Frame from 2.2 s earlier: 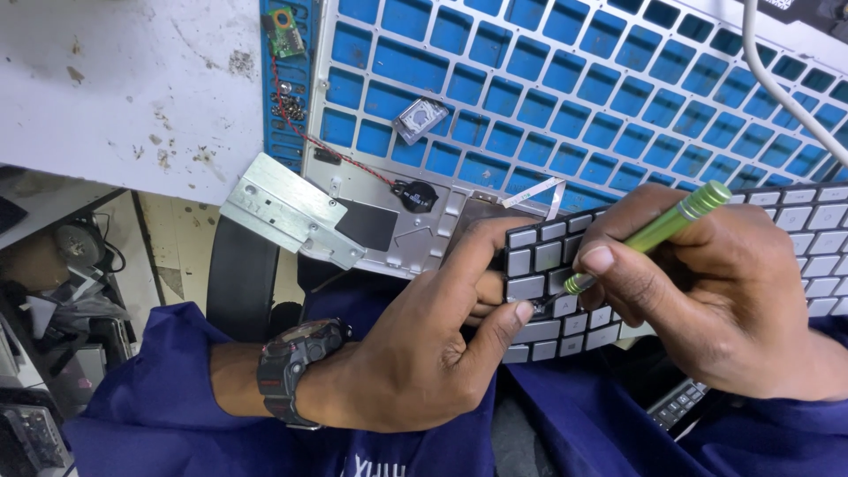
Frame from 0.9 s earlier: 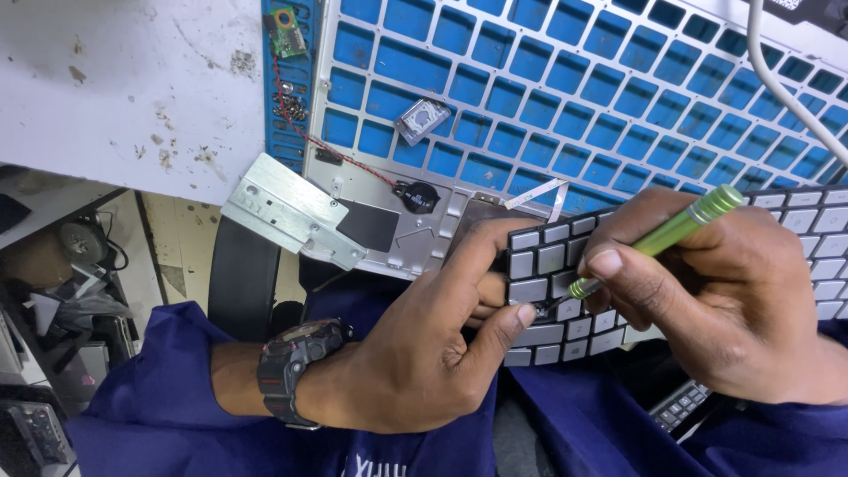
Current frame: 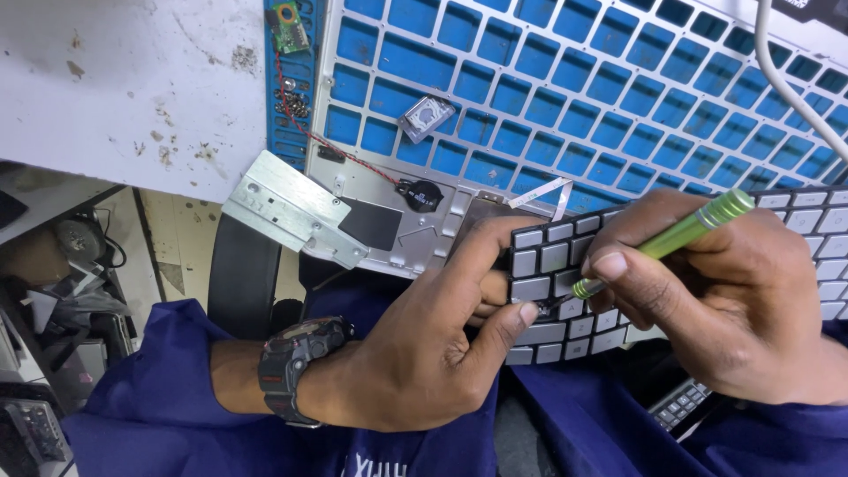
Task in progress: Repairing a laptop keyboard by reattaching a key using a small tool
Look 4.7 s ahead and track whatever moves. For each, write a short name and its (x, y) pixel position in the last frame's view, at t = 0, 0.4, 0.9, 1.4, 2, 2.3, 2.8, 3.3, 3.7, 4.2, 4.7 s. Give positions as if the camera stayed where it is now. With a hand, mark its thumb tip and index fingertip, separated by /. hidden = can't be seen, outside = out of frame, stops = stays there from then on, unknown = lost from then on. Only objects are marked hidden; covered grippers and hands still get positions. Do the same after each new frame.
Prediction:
green precision screwdriver: (660, 245) (659, 247) (706, 308) (688, 463) outside (577, 392) (553, 374) (537, 371) (540, 368) (544, 366) (556, 373)
laptop keyboard with silver keys: (822, 256) (818, 255) (776, 227) (779, 282) (791, 295) (784, 283) (769, 278) (759, 283) (757, 283) (758, 283) (766, 283)
left hand: (527, 310)/(547, 225) (527, 310)/(544, 227) (525, 311)/(544, 219) (521, 329)/(556, 236) (530, 348)/(563, 245) (539, 344)/(572, 256) (545, 311)/(565, 230) (539, 307)/(566, 233) (536, 305)/(564, 232) (537, 302)/(564, 229) (540, 301)/(564, 241)
right hand: (612, 258)/(598, 259) (610, 261)/(598, 261) (651, 308)/(629, 289) outside/(708, 452) outside/(634, 427) (573, 453)/(582, 405) (551, 412)/(553, 387) (550, 399)/(537, 384) (553, 402)/(541, 386) (562, 406)/(544, 386) (573, 422)/(550, 383)

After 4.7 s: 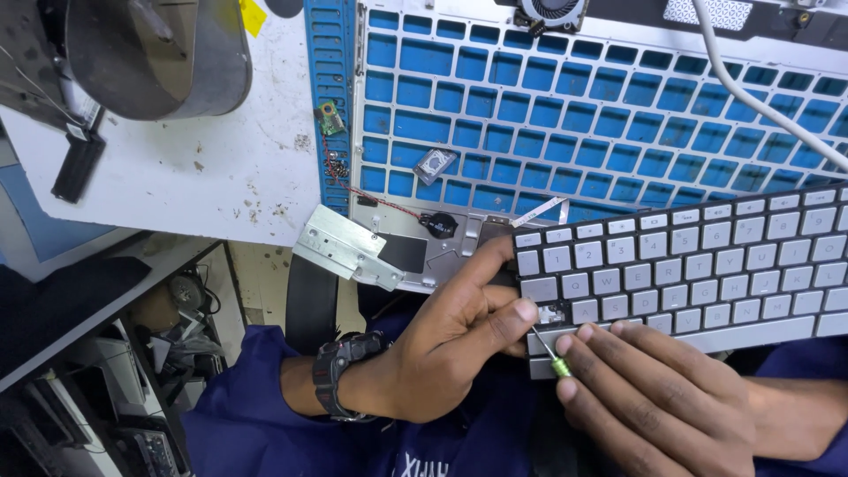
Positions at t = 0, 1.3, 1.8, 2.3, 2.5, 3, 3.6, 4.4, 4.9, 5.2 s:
green precision screwdriver: (562, 370) (553, 363) (553, 364) (556, 363) (556, 362) (556, 363) (561, 360) (569, 365) (571, 361) (647, 367)
laptop keyboard with silver keys: (731, 273) (724, 276) (721, 279) (721, 275) (722, 274) (721, 276) (719, 274) (719, 272) (710, 274) (727, 277)
right hand: (580, 412)/(556, 379) (557, 389)/(550, 378) (561, 393)/(552, 380) (558, 395)/(557, 379) (570, 405)/(557, 379) (565, 396)/(557, 378) (574, 402)/(563, 378) (577, 412)/(576, 380) (590, 409)/(578, 372) (650, 416)/(640, 372)

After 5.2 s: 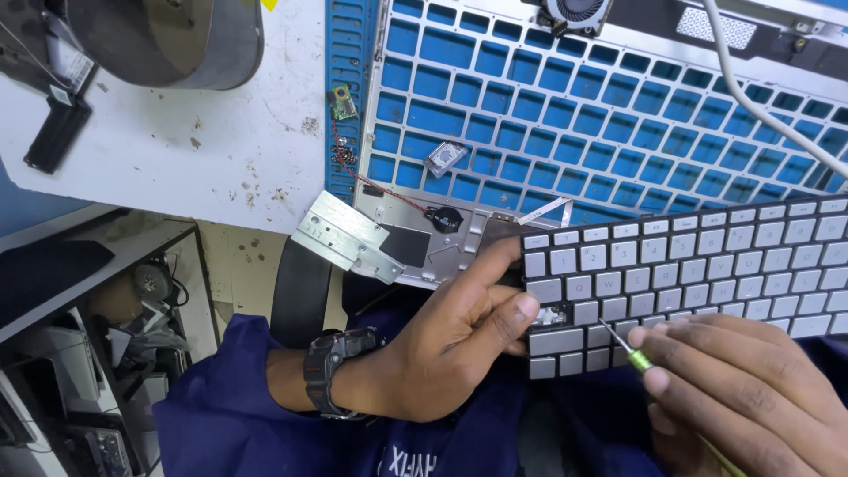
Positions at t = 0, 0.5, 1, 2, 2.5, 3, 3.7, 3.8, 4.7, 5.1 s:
green precision screwdriver: (641, 362) (608, 360) (594, 362) (598, 416) (608, 418) (595, 416) (596, 407) (595, 408) (616, 451) (621, 416)
laptop keyboard with silver keys: (723, 277) (721, 280) (717, 278) (780, 336) (790, 342) (784, 346) (774, 341) (771, 338) (784, 329) (773, 319)
left hand: (533, 301)/(560, 243) (533, 301)/(563, 250) (539, 310)/(564, 245) (570, 330)/(572, 261) (576, 334)/(579, 262) (575, 332)/(580, 263) (573, 334)/(575, 260) (571, 333)/(574, 262) (561, 323)/(564, 232) (556, 316)/(557, 229)
right hand: (643, 409)/(635, 366) (610, 403)/(609, 366) (590, 399)/(595, 376) (603, 440)/(596, 424) (608, 445)/(607, 430) (601, 448)/(594, 426) (596, 426)/(597, 418) (597, 429)/(596, 418) outside/(619, 465) (629, 442)/(625, 424)

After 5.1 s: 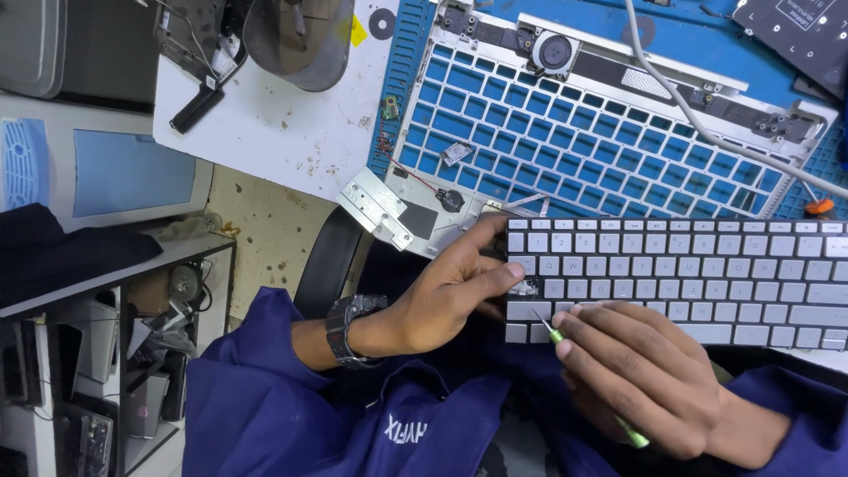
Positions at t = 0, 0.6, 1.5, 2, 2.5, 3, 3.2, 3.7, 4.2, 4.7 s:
green precision screwdriver: (558, 338) (595, 370) (591, 297) (581, 297) (581, 300) (581, 300) (581, 300) (581, 300) (581, 300) (598, 293)
laptop keyboard with silver keys: (684, 281) (676, 276) (645, 241) (641, 244) (640, 243) (641, 243) (640, 243) (640, 243) (638, 243) (633, 235)
right hand: (563, 363)/(559, 342) (559, 339)/(551, 316) (536, 280)/(535, 284) (530, 285)/(526, 285) (531, 286)/(528, 286) (530, 286)/(527, 286) (532, 287)/(527, 287) (531, 287)/(527, 287) (532, 285)/(529, 286) (543, 281)/(541, 284)

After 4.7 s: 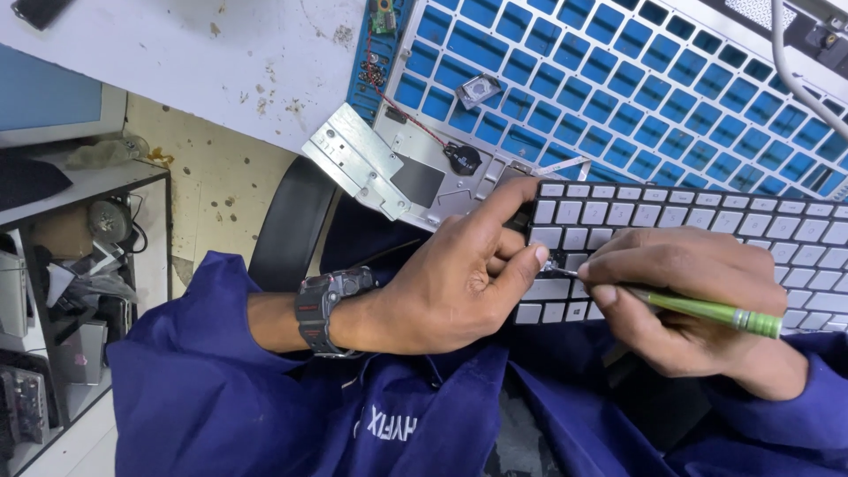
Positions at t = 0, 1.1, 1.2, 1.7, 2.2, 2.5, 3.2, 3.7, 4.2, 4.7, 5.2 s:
green precision screwdriver: (669, 301) (650, 310) (650, 310) (679, 304) (662, 305) (658, 306) (653, 309) (645, 325) (716, 351) (643, 348) (639, 333)
laptop keyboard with silver keys: (725, 228) (723, 235) (723, 235) (720, 225) (722, 231) (721, 232) (720, 235) (719, 244) (728, 248) (714, 262) (696, 262)
left hand: (544, 252)/(560, 188) (541, 253)/(557, 188) (541, 253)/(556, 192) (542, 253)/(557, 193) (544, 251)/(559, 190) (543, 251)/(559, 191) (543, 253)/(557, 190) (541, 254)/(557, 186) (548, 257)/(560, 201) (547, 275)/(568, 225) (548, 266)/(563, 224)
right hand: (595, 279)/(586, 278) (580, 285)/(572, 282) (579, 285)/(572, 281) (594, 281)/(586, 280) (589, 283)/(579, 280) (586, 285)/(576, 282) (580, 284)/(570, 282) (571, 290)/(563, 283) (621, 326)/(625, 293) (589, 324)/(619, 334) (587, 314)/(617, 321)

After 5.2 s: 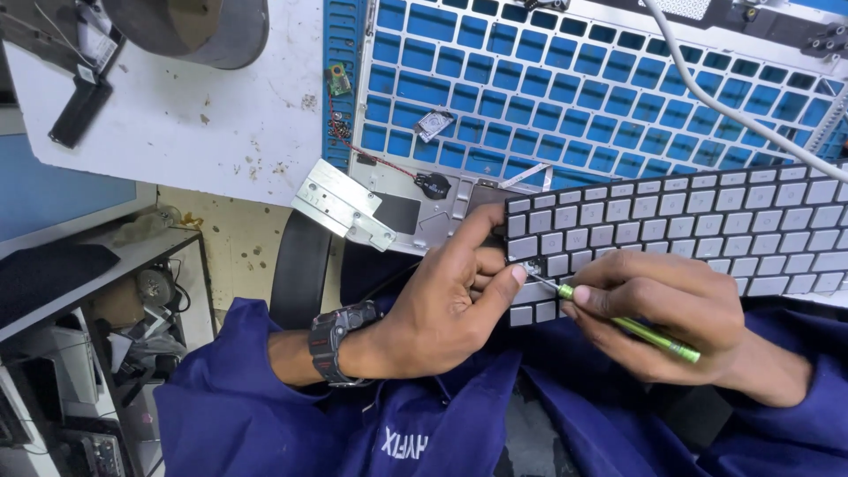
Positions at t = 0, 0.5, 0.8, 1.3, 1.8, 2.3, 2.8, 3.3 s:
green precision screwdriver: (620, 321) (620, 323) (619, 328) (630, 342) (687, 343) (703, 352) (713, 339) (819, 137)
laptop keyboard with silver keys: (692, 238) (688, 243) (687, 242) (689, 243) (706, 229) (695, 229) stops
left hand: (525, 270)/(534, 229) (526, 271)/(537, 221) (525, 272)/(538, 218) (527, 274)/(539, 226) (548, 327)/(518, 201) (623, 292)/(567, 258) (550, 285)/(543, 250) (532, 298)/(541, 263)
right hand: (569, 310)/(598, 312) (568, 310)/(596, 314) (570, 310)/(588, 315) (572, 316)/(586, 318) (622, 314)/(647, 319) (635, 319)/(662, 327) (658, 297)/(690, 296) (807, 182)/(777, 142)

